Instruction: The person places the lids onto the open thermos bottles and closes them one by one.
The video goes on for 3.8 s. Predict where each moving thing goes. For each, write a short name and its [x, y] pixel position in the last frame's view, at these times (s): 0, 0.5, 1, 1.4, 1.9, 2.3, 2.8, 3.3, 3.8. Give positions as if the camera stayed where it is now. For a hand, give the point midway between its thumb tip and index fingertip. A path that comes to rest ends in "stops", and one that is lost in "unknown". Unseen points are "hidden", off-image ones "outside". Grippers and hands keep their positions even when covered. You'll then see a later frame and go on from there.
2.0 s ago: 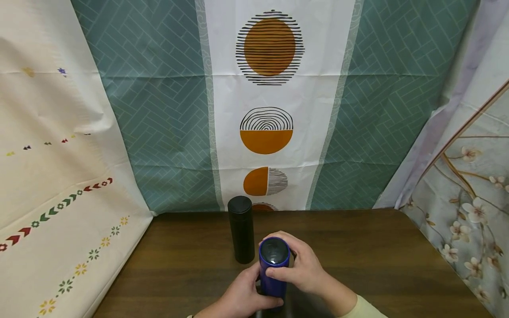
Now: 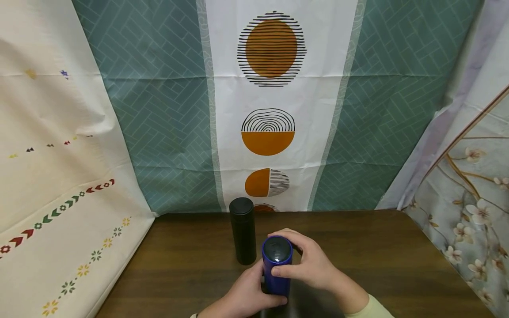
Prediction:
blue thermos lid with black top: [277, 253] [287, 241] [299, 227] [304, 217] [308, 213] [308, 212] [308, 210] [308, 209] hidden
blue thermos bottle body: [276, 284] [285, 270] [295, 252] [300, 245] [303, 240] [304, 239] [303, 237] [303, 236] hidden
left hand: [283, 278] [290, 268] [298, 255] [303, 246] [307, 240] [306, 239] stops
right hand: [269, 254] [279, 242] [291, 226] [297, 217] [301, 213] [301, 213] stops

